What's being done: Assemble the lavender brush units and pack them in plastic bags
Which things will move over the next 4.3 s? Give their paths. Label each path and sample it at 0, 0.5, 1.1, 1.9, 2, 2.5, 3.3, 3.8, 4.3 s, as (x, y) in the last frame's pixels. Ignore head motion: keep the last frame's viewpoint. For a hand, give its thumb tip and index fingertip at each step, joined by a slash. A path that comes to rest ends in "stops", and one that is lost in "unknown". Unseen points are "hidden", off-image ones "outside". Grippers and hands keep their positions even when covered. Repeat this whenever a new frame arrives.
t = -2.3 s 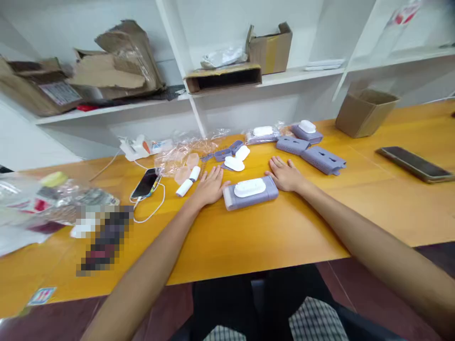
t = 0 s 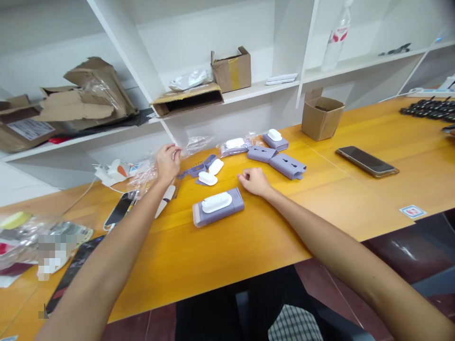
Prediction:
assembled lavender brush unit with white top: (218, 207) (218, 207) (218, 207) (218, 207) (218, 207) (218, 209) (253, 165) (251, 171) (252, 178)
clear plastic bag: (193, 146) (211, 171) (213, 183) (207, 187) (205, 189) (203, 195) (199, 194) (200, 202) (199, 208)
left hand: (181, 151)/(182, 152) (181, 192)/(188, 192) (171, 190)/(176, 188) (168, 189)/(161, 183) (163, 188)/(157, 183) (200, 204)/(196, 184) (191, 200)/(190, 200) (193, 205)/(191, 204) (198, 213)/(200, 194)
right hand: (238, 176)/(246, 183) (260, 148)/(243, 163) (247, 170)/(249, 168) (240, 175)/(246, 173) (237, 178)/(243, 176) (229, 198)/(224, 181) (265, 177)/(257, 162) (258, 182)/(256, 164) (263, 182)/(260, 166)

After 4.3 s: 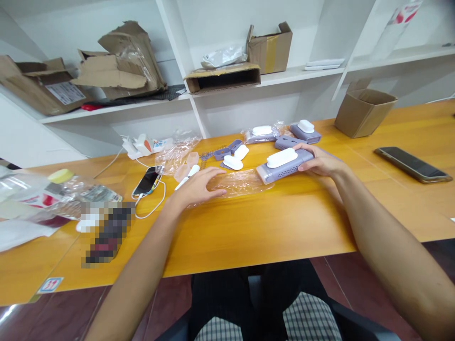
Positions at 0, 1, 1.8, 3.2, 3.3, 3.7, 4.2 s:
assembled lavender brush unit with white top: (284, 164) (256, 187) (259, 186) (238, 195) (239, 191) (238, 186) (228, 188)
clear plastic bag: (231, 186) (218, 201) (207, 207) (193, 203) (199, 199) (203, 196) (211, 193)
left hand: (226, 191)/(227, 174) (236, 186)/(234, 188) (230, 179)/(228, 184) (239, 187)/(239, 183) (238, 200)/(238, 178) (237, 202)/(240, 175) (242, 199)/(243, 175)
right hand: (297, 170)/(293, 153) (272, 196)/(263, 176) (275, 193)/(267, 173) (251, 206)/(246, 184) (251, 204)/(247, 182) (260, 196)/(259, 175) (249, 198)/(256, 184)

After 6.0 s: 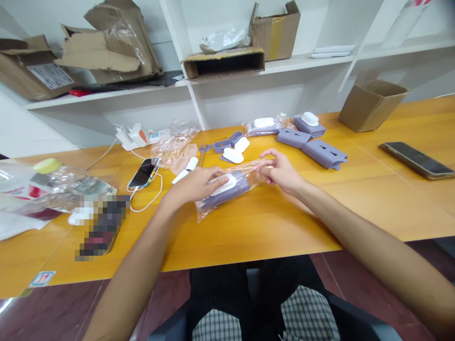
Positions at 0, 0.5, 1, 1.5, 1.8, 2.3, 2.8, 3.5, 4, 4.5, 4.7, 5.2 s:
assembled lavender brush unit with white top: (224, 189) (234, 201) (236, 200) (236, 204) (243, 206) (249, 211) (246, 209) (249, 218) (241, 211) (243, 210) (241, 208) (241, 207)
clear plastic bag: (229, 188) (233, 198) (235, 197) (236, 198) (243, 200) (247, 204) (245, 202) (248, 210) (240, 208) stops
left hand: (229, 180)/(228, 178) (236, 176)/(234, 177) (234, 174)/(229, 174) (235, 171)/(233, 167) (236, 175)/(236, 166) (237, 177)/(238, 168) (237, 174)/(237, 173) (238, 182)/(236, 177) (230, 172)/(226, 167) (227, 174)/(219, 173) (226, 176)/(218, 176) (227, 170)/(224, 177)
right hand: (256, 172)/(262, 158) (254, 175)/(257, 164) (252, 176)/(257, 160) (249, 168)/(253, 169) (251, 168)/(256, 168) (250, 172)/(253, 172) (250, 169)/(254, 169) (250, 172)/(254, 172) (257, 170)/(250, 160) (259, 170)/(264, 172) (265, 175)/(265, 181) (262, 178)/(257, 184)

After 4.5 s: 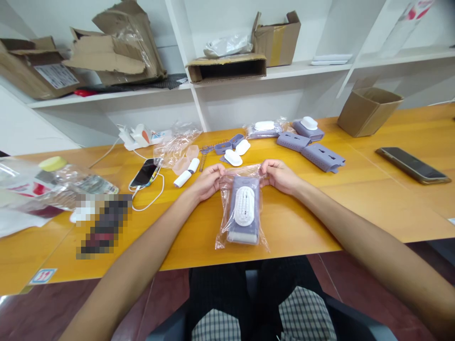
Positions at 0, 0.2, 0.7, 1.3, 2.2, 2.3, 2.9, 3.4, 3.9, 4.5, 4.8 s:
assembled lavender brush unit with white top: (244, 210) (242, 208) (242, 207) (240, 210) (242, 208) (242, 208) (242, 209) (243, 216) (248, 218) (249, 225) (251, 226)
clear plastic bag: (242, 207) (241, 205) (241, 205) (240, 210) (242, 206) (242, 207) (242, 208) (243, 217) (247, 219) (249, 226) (252, 227)
left hand: (229, 175)/(221, 174) (227, 176)/(220, 177) (229, 171)/(225, 177) (237, 189)/(253, 183) (238, 181)/(246, 176) (239, 182)/(247, 176) (241, 187)/(245, 185) (238, 189)/(246, 179) (237, 198)/(243, 179) (234, 206)/(244, 186) (233, 215)/(237, 187)
right hand: (260, 172)/(265, 174) (265, 177)/(265, 182) (263, 180)/(258, 185) (258, 180)/(245, 175) (259, 179)/(251, 181) (258, 180)/(249, 181) (254, 180)/(252, 183) (256, 188)/(258, 194) (260, 199)/(250, 196) (262, 205)/(245, 188) (263, 208)/(247, 197)

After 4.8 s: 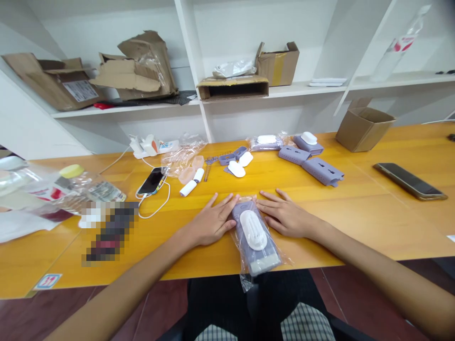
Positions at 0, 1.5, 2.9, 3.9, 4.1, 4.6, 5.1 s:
assembled lavender brush unit with white top: (254, 237) (244, 196) (236, 197) (222, 137) (224, 143) (225, 148) (228, 147)
clear plastic bag: (255, 238) (251, 195) (236, 196) (222, 137) (224, 143) (225, 148) (229, 147)
left hand: (236, 225)/(241, 198) (212, 210)/(211, 195) (229, 220)/(223, 195) (217, 143)/(213, 136) (220, 150)/(217, 142) (216, 160)/(219, 149) (224, 178)/(227, 170)
right hand: (265, 220)/(250, 207) (301, 204)/(289, 193) (252, 212)/(244, 187) (233, 135)/(223, 129) (233, 139)/(227, 135) (236, 153)/(228, 145) (260, 174)/(258, 161)

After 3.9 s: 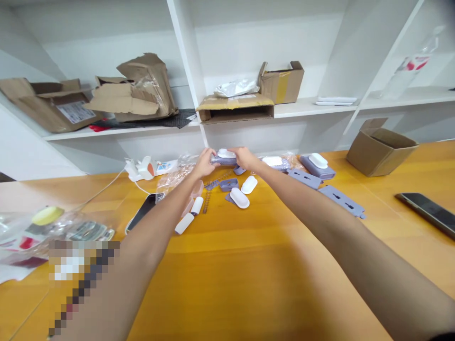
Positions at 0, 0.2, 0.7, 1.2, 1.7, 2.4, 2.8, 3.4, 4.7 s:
assembled lavender brush unit with white top: (225, 158) (228, 164) (230, 171) (233, 173) stops
clear plastic bag: (225, 158) (228, 164) (230, 171) (234, 173) stops
white oval cap: (240, 198) (240, 198) (240, 198) (240, 198) (240, 198) (240, 198) (245, 202) (252, 208) (260, 215)
metal coil spring: (213, 184) (213, 184) hidden hidden hidden (240, 219) (245, 220) (246, 222) (234, 228)
left hand: (220, 165)/(217, 157) (224, 172)/(221, 163) (219, 183)/(222, 171) (229, 211)/(232, 202) (236, 220)/(240, 210) (232, 223)/(242, 212) (238, 223)/(243, 207) (240, 224)/(244, 213) (154, 192)/(156, 187)
right hand: (238, 156)/(227, 150) (238, 160)/(231, 155) (241, 176)/(232, 167) (270, 205)/(266, 189) (266, 211)/(262, 201) (266, 212)/(262, 202) (264, 212)/(259, 193) (258, 219)/(258, 213) (261, 216)/(265, 212)

